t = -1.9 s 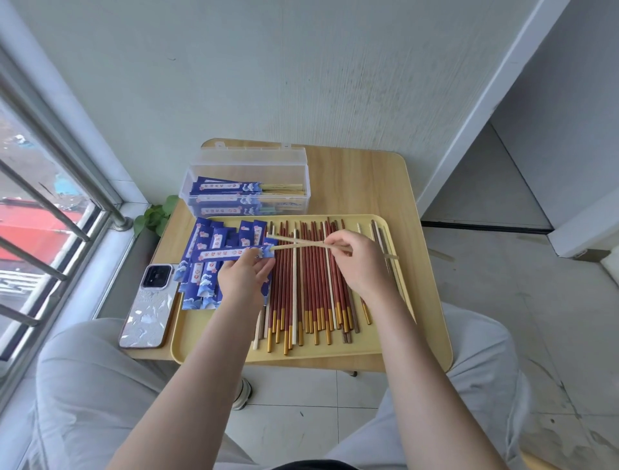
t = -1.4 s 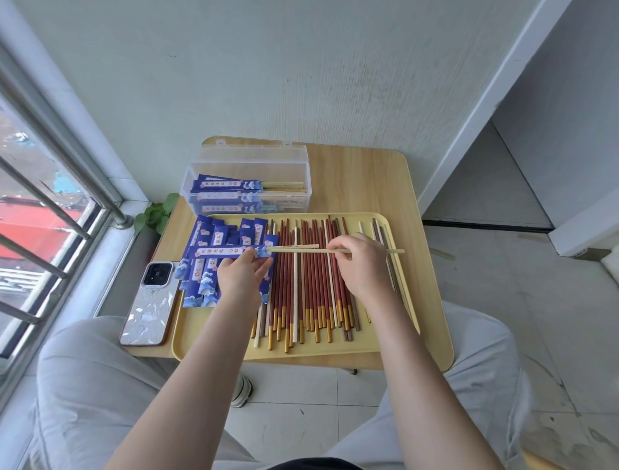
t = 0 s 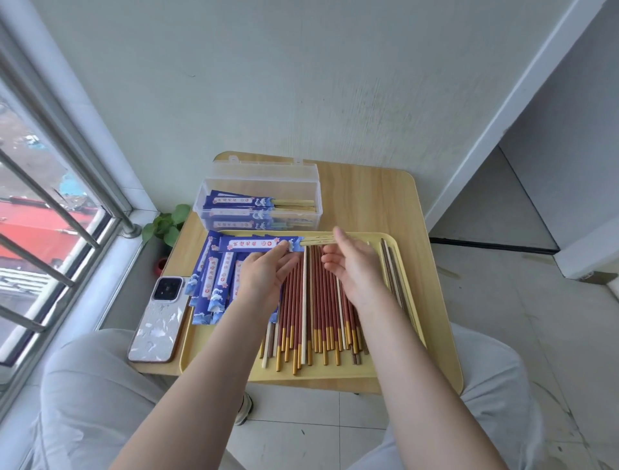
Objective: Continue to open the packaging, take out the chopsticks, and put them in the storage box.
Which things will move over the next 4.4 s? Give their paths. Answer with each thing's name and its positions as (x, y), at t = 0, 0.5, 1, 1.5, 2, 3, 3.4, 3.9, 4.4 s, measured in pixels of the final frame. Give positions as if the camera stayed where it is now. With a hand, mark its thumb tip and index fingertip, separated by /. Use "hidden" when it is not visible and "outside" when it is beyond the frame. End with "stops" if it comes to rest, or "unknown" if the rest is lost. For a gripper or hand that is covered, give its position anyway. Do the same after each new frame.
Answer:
blue paper chopstick sleeve: (263, 244) (242, 196) stops
blue paper chopstick sleeve: hidden (275, 287) (275, 287) (277, 284) (327, 285) (334, 252) (308, 270) (304, 282) (305, 270)
pale bamboo chopstick: (287, 241) (267, 195) (262, 199) (262, 199) hidden hidden hidden hidden hidden
pale bamboo chopstick: (293, 243) (269, 197) (264, 201) (264, 201) hidden hidden hidden hidden hidden
pale bamboo chopstick: hidden hidden (379, 288) (379, 288) (379, 288) (379, 288) (379, 288) (367, 289) (367, 297)
left hand: (286, 244)/(284, 246) (258, 192)/(264, 201) (251, 233)/(254, 239) (255, 264)/(256, 261) (313, 267)/(320, 250) (319, 245)/(322, 253) (306, 246)/(314, 245) (315, 262)/(312, 264) (298, 254)/(310, 260)
right hand: (335, 233)/(332, 239) (320, 192)/(318, 194) (307, 212)/(303, 207) (273, 281)/(284, 289) (311, 271)/(312, 271) (359, 260)/(349, 266) (376, 277)/(372, 278) (370, 294)/(376, 301) (377, 283)/(380, 289)

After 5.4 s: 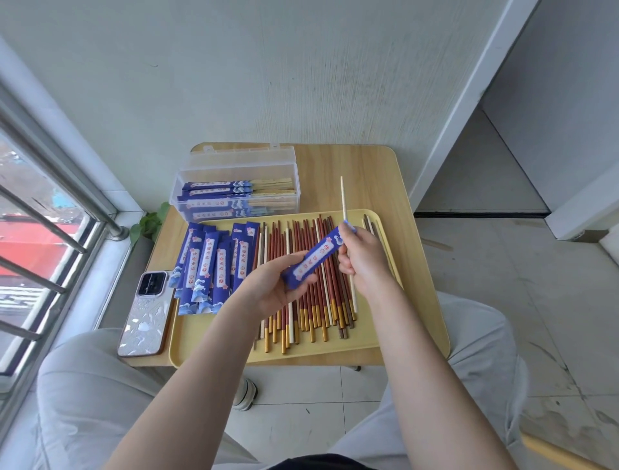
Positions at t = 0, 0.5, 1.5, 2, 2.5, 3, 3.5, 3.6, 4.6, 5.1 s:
blue paper chopstick sleeve: (315, 257) (282, 279) (287, 285) (288, 288) (295, 293) (295, 306) (290, 306) (290, 302) (271, 312) (278, 305)
pale bamboo chopstick: (348, 244) (328, 255) (359, 214) (317, 241) (304, 257) (304, 267) (293, 267) (288, 262) (282, 269) (298, 280)
pale bamboo chopstick: hidden hidden hidden hidden hidden (350, 269) (322, 254) (311, 254) (357, 240) (334, 245)
dark brown chopstick: (384, 264) (384, 264) (384, 264) (384, 264) (386, 270) (368, 275) hidden hidden hidden hidden
dark brown chopstick: (374, 261) (374, 261) (374, 261) (374, 261) (377, 264) (357, 273) hidden hidden hidden hidden
left hand: (303, 257)/(310, 259) (297, 248)/(301, 260) (287, 265)/(294, 284) (289, 258)/(301, 277) (307, 253)/(312, 264) (306, 259)/(310, 268) (296, 252)/(304, 260) (300, 248)/(304, 261) (304, 274)/(292, 281) (320, 287)/(304, 292)
right hand: (342, 226)/(334, 238) (323, 246)/(316, 228) (353, 215)/(345, 219) (310, 244)/(310, 247) (374, 269)/(379, 255) (353, 272)/(359, 272) (319, 254)/(317, 254) (308, 259)/(309, 259) (368, 233)/(350, 237) (336, 234)/(323, 234)

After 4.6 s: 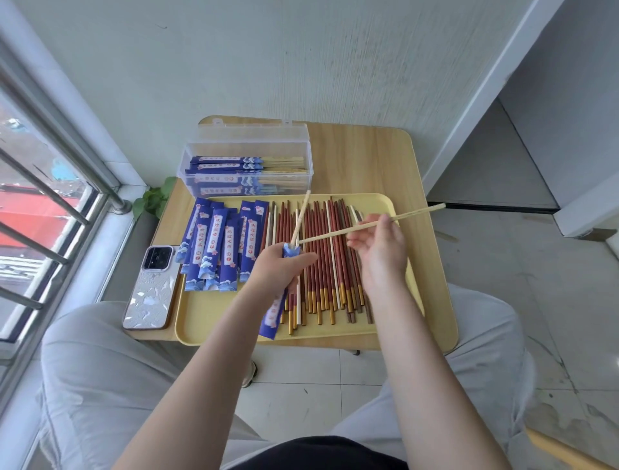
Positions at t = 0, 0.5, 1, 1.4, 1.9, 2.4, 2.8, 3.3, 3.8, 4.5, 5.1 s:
blue paper chopstick sleeve: (279, 293) (285, 287) (282, 279) (270, 248) (240, 155) (228, 157) stops
blue paper chopstick sleeve: (251, 240) (251, 240) (251, 240) (251, 240) (251, 240) (251, 240) (244, 233) (252, 217) (315, 229) (307, 265) (299, 274)
pale bamboo chopstick: (291, 250) (308, 263) (305, 254) (293, 231) (268, 152) (251, 161) (251, 161) hidden hidden hidden hidden
pale bamboo chopstick: (370, 224) (347, 228) (309, 254) (297, 232) (270, 155) (254, 163) (254, 163) hidden hidden hidden hidden
pale bamboo chopstick: hidden hidden hidden hidden hidden hidden (372, 260) (372, 260) (370, 260) (368, 261) (368, 231)
left hand: (314, 256)/(302, 263) (330, 270)/(314, 275) (320, 265)/(307, 266) (310, 239)/(297, 240) (263, 172)/(245, 146) (251, 179)/(247, 180) (257, 246)/(248, 224) (261, 220)/(267, 217) (298, 226)/(284, 201) (316, 241)/(323, 256) (308, 243)/(314, 254)
right hand: (384, 217)/(365, 221) (351, 217)/(337, 216) (355, 206)/(349, 207) (338, 191)/(334, 188) (322, 144)/(322, 144) (293, 171)/(282, 171) (277, 242)/(281, 248) (283, 233)/(280, 237) (343, 219)/(340, 223) (368, 261)/(376, 260) (372, 234)/(364, 249)

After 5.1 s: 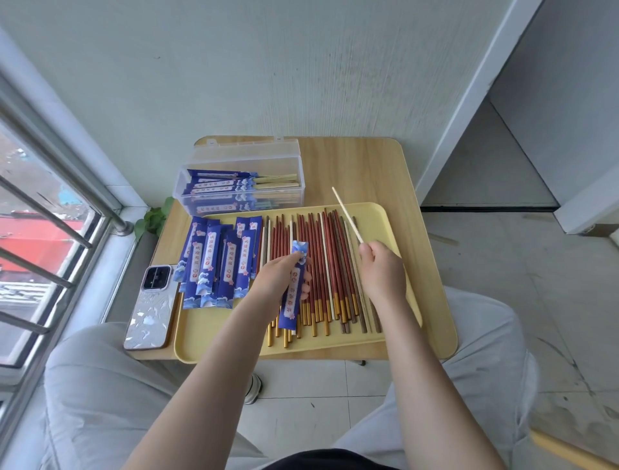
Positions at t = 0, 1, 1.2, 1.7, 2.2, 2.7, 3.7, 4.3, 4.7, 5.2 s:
blue paper chopstick sleeve: (293, 286) (278, 273) (285, 277) (286, 286) (291, 295) (292, 295) (293, 283) (286, 302) (289, 299) (280, 289)
pale bamboo chopstick: (361, 240) (365, 229) (381, 228) (308, 245) (298, 255) (297, 256) (292, 243) (311, 275) (309, 267) (299, 255)
pale bamboo chopstick: (356, 274) (356, 274) (356, 274) (356, 274) (356, 274) (353, 258) (314, 247) (380, 228) (341, 247) (302, 255)
left hand: (302, 255)/(309, 266) (305, 262)/(293, 271) (304, 270)/(290, 279) (321, 261)/(311, 269) (302, 252)/(307, 263) (301, 253)/(308, 262) (296, 243)/(309, 250) (315, 273)/(315, 287) (315, 269)/(318, 282) (302, 255)/(306, 270)
right hand: (365, 243)/(359, 258) (376, 221)/(359, 226) (400, 219)/(381, 224) (312, 238)/(302, 249) (357, 264)/(361, 268) (355, 266)/(362, 271) (325, 241)/(316, 244) (394, 219)/(374, 221) (348, 231)/(335, 235) (339, 206)/(347, 191)

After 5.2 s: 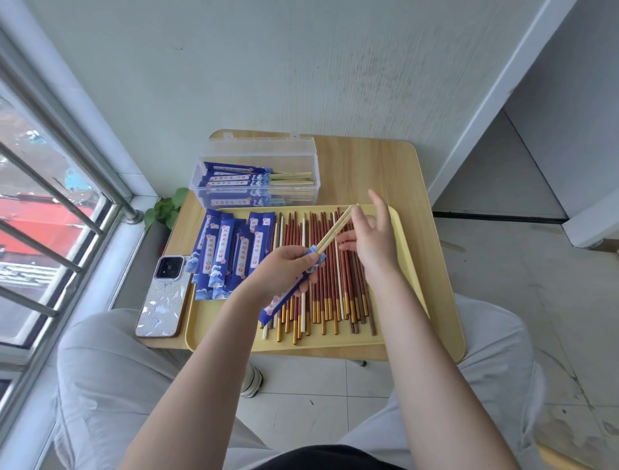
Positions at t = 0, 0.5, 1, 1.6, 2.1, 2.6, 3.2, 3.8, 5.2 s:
blue paper chopstick sleeve: (292, 287) (267, 216) (239, 171) stops
blue paper chopstick sleeve: (257, 251) (257, 251) (257, 251) (257, 251) (257, 251) (252, 252) (287, 210) (274, 253) (287, 269)
pale bamboo chopstick: (313, 254) (292, 200) (261, 164) (256, 174) (256, 174) hidden hidden hidden hidden
pale bamboo chopstick: (316, 254) (295, 201) (263, 167) (258, 176) (258, 176) hidden hidden hidden hidden
red chopstick with gold end: hidden hidden hidden hidden hidden hidden hidden (353, 268) (349, 211)
left hand: (316, 255)/(319, 269) (294, 196)/(288, 204) (264, 179)/(248, 164) (238, 208)/(233, 222) (252, 248)/(239, 255) (254, 256)/(239, 255) (238, 228)/(237, 248) (279, 221)/(291, 249) (282, 253)/(291, 267)
right hand: (355, 208)/(364, 193) (338, 179)/(333, 172) (308, 161)/(310, 159) (270, 228)/(273, 239) (256, 280)/(271, 250) (256, 276)/(268, 225) (310, 215)/(307, 212) (330, 252)/(335, 254) (345, 207)/(339, 210)

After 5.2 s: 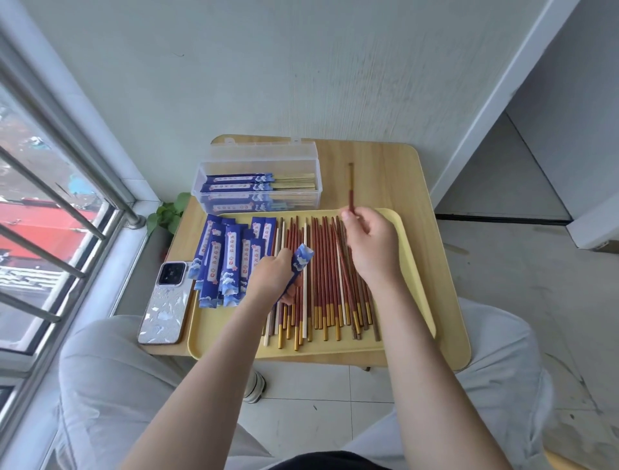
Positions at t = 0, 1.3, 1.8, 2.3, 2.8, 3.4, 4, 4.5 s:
blue paper chopstick sleeve: (289, 274) (289, 298) (279, 304) (281, 299) (287, 305) (289, 298) (267, 212) (235, 174)
red chopstick with gold end: (351, 215) (299, 262) (294, 266) (300, 264) (309, 272) (311, 265) (295, 205) (259, 171)
red chopstick with gold end: hidden (343, 272) (343, 244) (363, 209) (358, 212) (337, 240) (300, 208) (263, 177)
left hand: (284, 258)/(293, 272) (301, 265)/(302, 266) (289, 259)/(298, 266) (288, 255)/(302, 283) (303, 264)/(311, 297) (308, 253)/(315, 286) (270, 195)/(275, 204) (260, 188)/(249, 165)
right hand: (347, 212)/(341, 214) (329, 276)/(339, 256) (340, 249)/(332, 242) (361, 207)/(345, 222) (351, 213)/(343, 219) (354, 205)/(398, 171) (361, 190)/(349, 187) (309, 165)/(302, 163)

